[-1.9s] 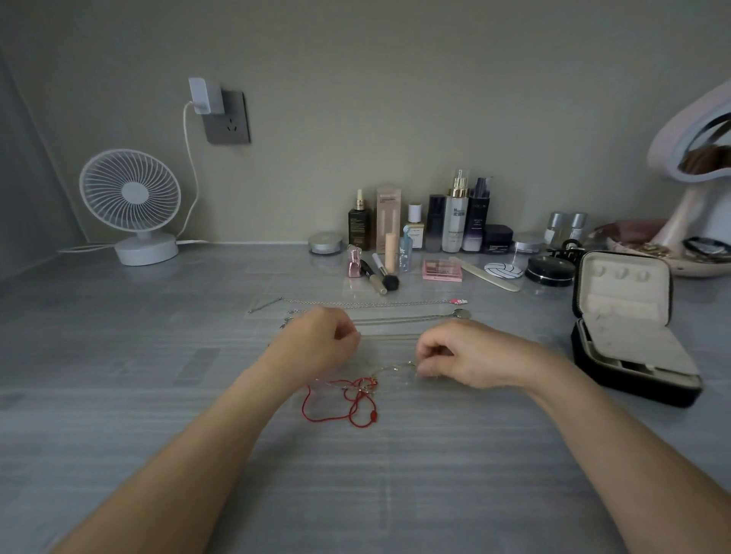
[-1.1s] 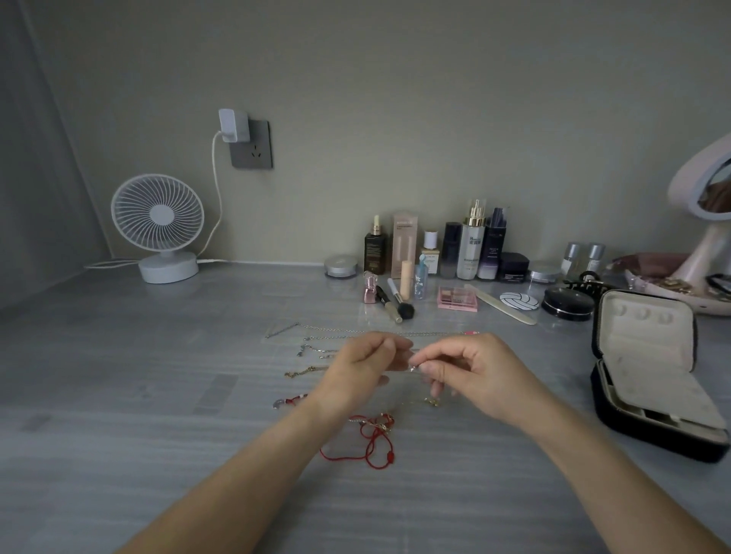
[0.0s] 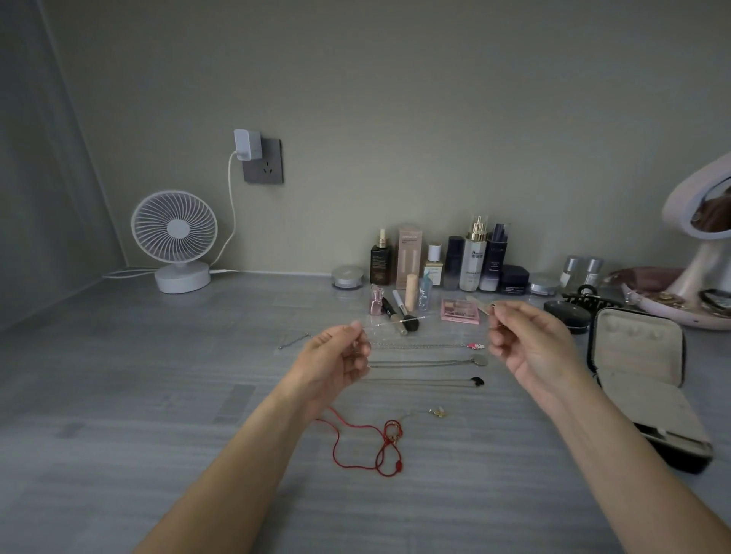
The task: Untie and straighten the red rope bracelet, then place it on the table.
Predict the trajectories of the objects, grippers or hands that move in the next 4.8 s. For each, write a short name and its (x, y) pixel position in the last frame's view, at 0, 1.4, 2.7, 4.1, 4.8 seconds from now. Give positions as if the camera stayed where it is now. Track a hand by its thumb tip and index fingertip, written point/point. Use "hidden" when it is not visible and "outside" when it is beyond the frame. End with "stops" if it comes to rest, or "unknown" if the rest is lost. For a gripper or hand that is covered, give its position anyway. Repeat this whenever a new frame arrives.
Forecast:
thin silver chain necklace: (425, 316) (411, 303) (395, 365) (379, 369) (384, 323)
left hand: (364, 322)/(365, 341) (354, 321)/(354, 327) (378, 340)/(388, 339) (345, 324)/(351, 323) (377, 342)/(381, 348)
right hand: (492, 310)/(487, 308) (475, 291)/(464, 296) (412, 360)/(400, 365) (407, 371)/(405, 384) (384, 291)/(379, 291)

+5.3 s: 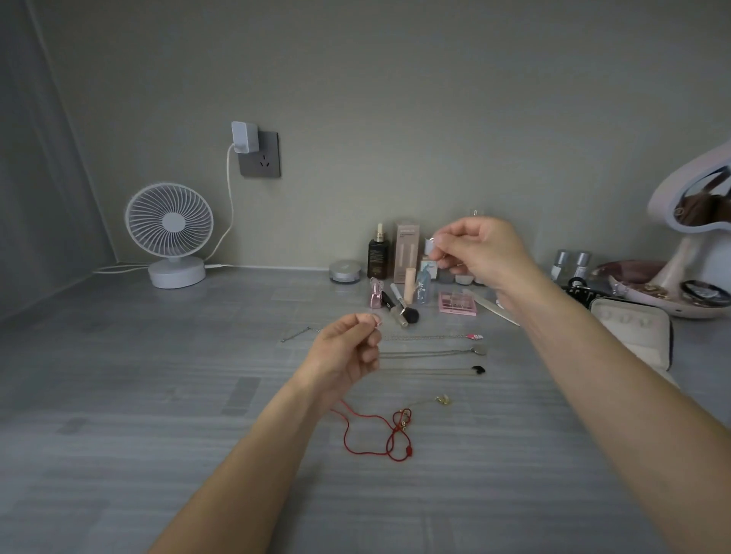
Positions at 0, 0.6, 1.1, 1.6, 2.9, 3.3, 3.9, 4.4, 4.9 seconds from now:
thin silver chain necklace: (404, 286) (417, 353) (416, 376) (414, 382) (436, 379) stops
thin necklace with gold pendant: (432, 401) (432, 401) (432, 401) (432, 401) (428, 376) (431, 368) (438, 371) (445, 338) (439, 333)
left hand: (377, 322)/(380, 324) (357, 360)/(355, 371) (348, 371)/(342, 375) (338, 373)/(336, 375) (426, 364)/(432, 373) (424, 352)/(436, 361) (426, 359)/(433, 371) (415, 340)/(408, 363) (398, 328)/(387, 351)
right hand: (435, 239)/(432, 239) (473, 343)/(472, 342) (471, 376)/(478, 383) (486, 379)/(490, 384) (437, 374)/(427, 367) (437, 363)/(433, 362) (443, 359)/(444, 364) (472, 337)/(477, 339) (481, 330)/(489, 336)

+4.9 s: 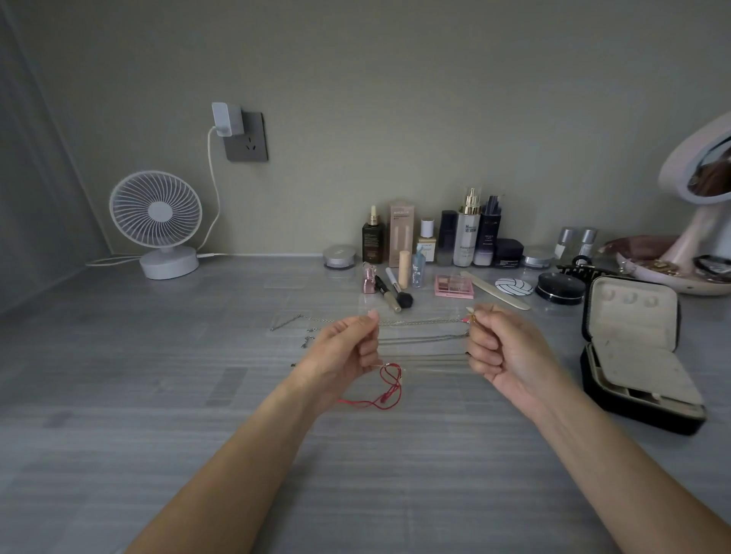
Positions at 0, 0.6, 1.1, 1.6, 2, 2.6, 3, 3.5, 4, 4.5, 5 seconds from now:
red rope bracelet: (380, 391) (380, 391) (400, 405) (384, 397) (383, 390) (394, 380) (394, 385) (400, 388) (401, 393) (399, 386) (389, 381)
thin necklace with gold pendant: (425, 319) (423, 341) (467, 396) (451, 400) (435, 379) (434, 374) (439, 371) (426, 366) (434, 372) (432, 365) (426, 403)
left hand: (381, 314)/(369, 338) (389, 319)/(385, 339) (420, 424)/(424, 396) (409, 368)/(408, 378) (402, 358)/(406, 369) (398, 355)/(403, 367) (409, 367)/(403, 375) (406, 364)/(407, 373) (406, 373)/(403, 379) (401, 355)/(400, 363) (392, 341)/(393, 348)
right hand: (471, 314)/(478, 321) (453, 334)/(457, 348) (470, 323)/(467, 332) (457, 358)/(441, 362) (405, 385)/(410, 393) (408, 377)/(406, 379) (415, 374)/(417, 383) (417, 362)/(412, 367) (414, 374)/(407, 371) (423, 372)/(426, 376) (409, 388)/(422, 400)

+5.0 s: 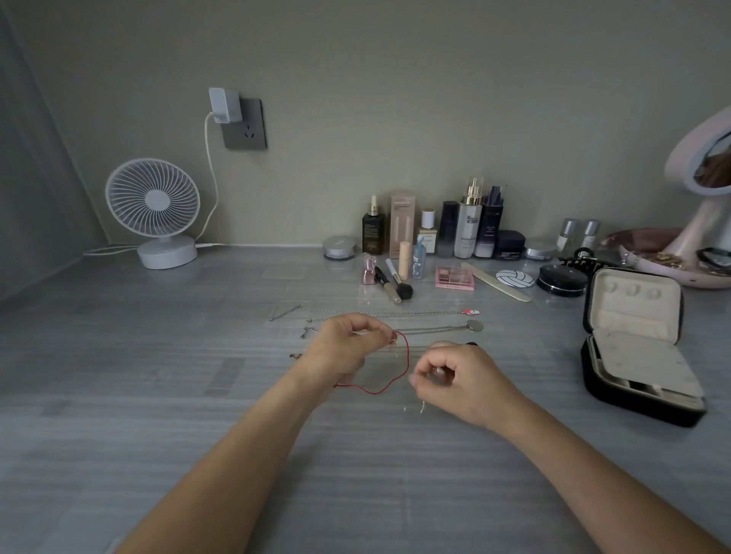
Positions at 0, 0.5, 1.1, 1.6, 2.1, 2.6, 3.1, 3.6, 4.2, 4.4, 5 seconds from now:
red rope bracelet: (388, 371) (388, 382) (366, 385) (341, 408) (333, 427) stops
thin necklace with gold pendant: (425, 394) (454, 357) (452, 318) (471, 291) (455, 300) (462, 313) (467, 291) (435, 336) (433, 374) (430, 375) (409, 378)
left hand: (391, 332)/(392, 339) (402, 352)/(399, 356) (365, 369)/(368, 376) (315, 384)/(315, 394) (438, 292)/(445, 300) (465, 319)/(486, 332) (399, 302)/(414, 311) (358, 330)/(363, 340) (355, 368)/(354, 377) (348, 370)/(351, 375) (329, 363)/(328, 360)
right hand: (408, 379)/(421, 391) (454, 324)/(432, 309) (445, 306)/(433, 297) (484, 232)/(479, 238) (456, 264)/(458, 269) (466, 270)/(456, 271) (514, 262)/(506, 262) (506, 317)/(506, 316) (498, 370)/(496, 370) (497, 368)/(494, 370) (490, 360)/(488, 360)

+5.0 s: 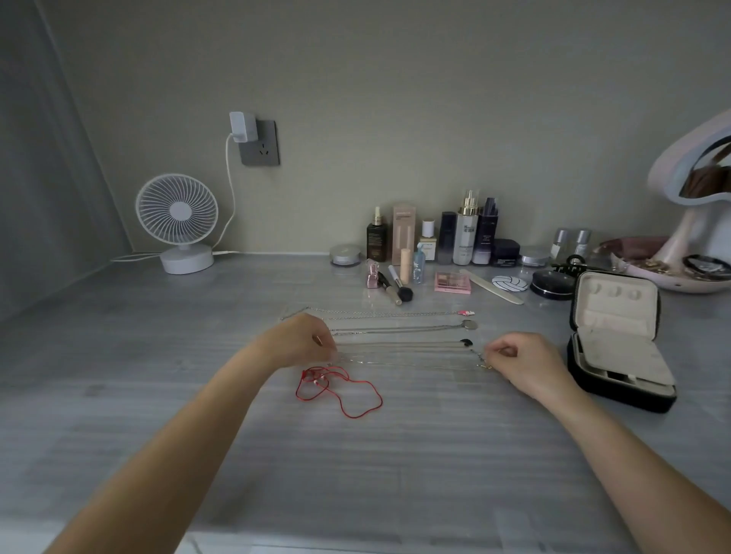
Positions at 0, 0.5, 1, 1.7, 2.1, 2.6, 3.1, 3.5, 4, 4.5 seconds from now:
red rope bracelet: (338, 390) (341, 392) (352, 402) (361, 414) (358, 417) (362, 406) (347, 335) (369, 333) (382, 385) (390, 401)
left hand: (335, 354)/(334, 353) (320, 362)/(315, 363) (342, 354)/(345, 362) (331, 381)/(326, 378) (344, 366)/(344, 372) (374, 330)/(386, 338) (344, 337)/(345, 340) (318, 339)/(317, 333) (304, 385)/(308, 381) (350, 394)/(351, 376)
right hand: (481, 354)/(480, 354) (411, 358)/(409, 362) (360, 335)/(357, 341) (357, 358)/(352, 354) (339, 364)/(343, 357) (380, 320)/(380, 324) (444, 320)/(445, 329) (471, 323)/(470, 333) (486, 372)/(505, 384) (429, 386)/(443, 385)

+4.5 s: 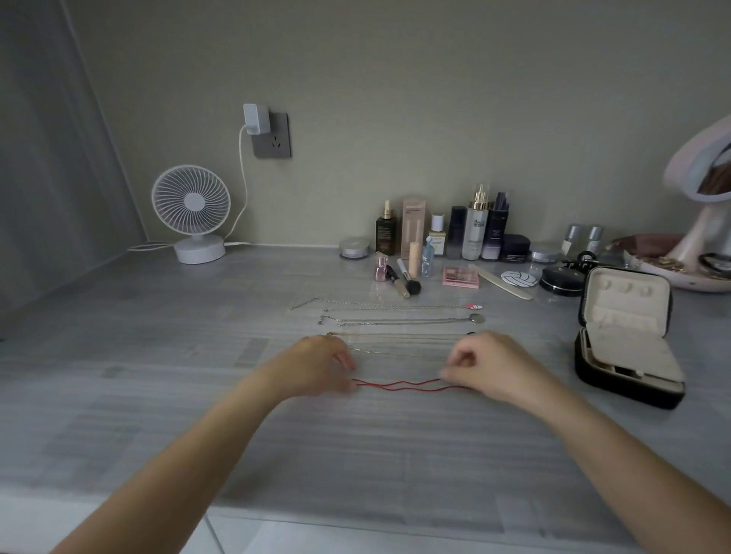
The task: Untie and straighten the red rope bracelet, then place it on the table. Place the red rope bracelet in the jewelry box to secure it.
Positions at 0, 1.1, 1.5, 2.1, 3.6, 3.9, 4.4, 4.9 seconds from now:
red rope bracelet: (396, 385) (477, 328) (517, 340) (547, 348) (564, 326) (582, 320) (556, 324) (541, 328)
black jewelry box: (627, 335) (627, 335) (627, 335) (627, 335) (572, 369) (576, 372) (568, 370) (566, 372)
left hand: (357, 382)/(358, 364) (472, 303)/(493, 343) (514, 337)/(521, 355) (549, 349)/(560, 368) (547, 319)/(561, 340) (568, 312)/(569, 335) (564, 308)/(560, 323) (532, 299)/(531, 322)
right hand: (434, 376)/(448, 376) (511, 305)/(504, 302) (556, 331)/(557, 332) (567, 327)/(578, 333) (542, 383)/(546, 358) (573, 320)/(560, 282) (572, 309)/(570, 313) (544, 298)/(534, 301)

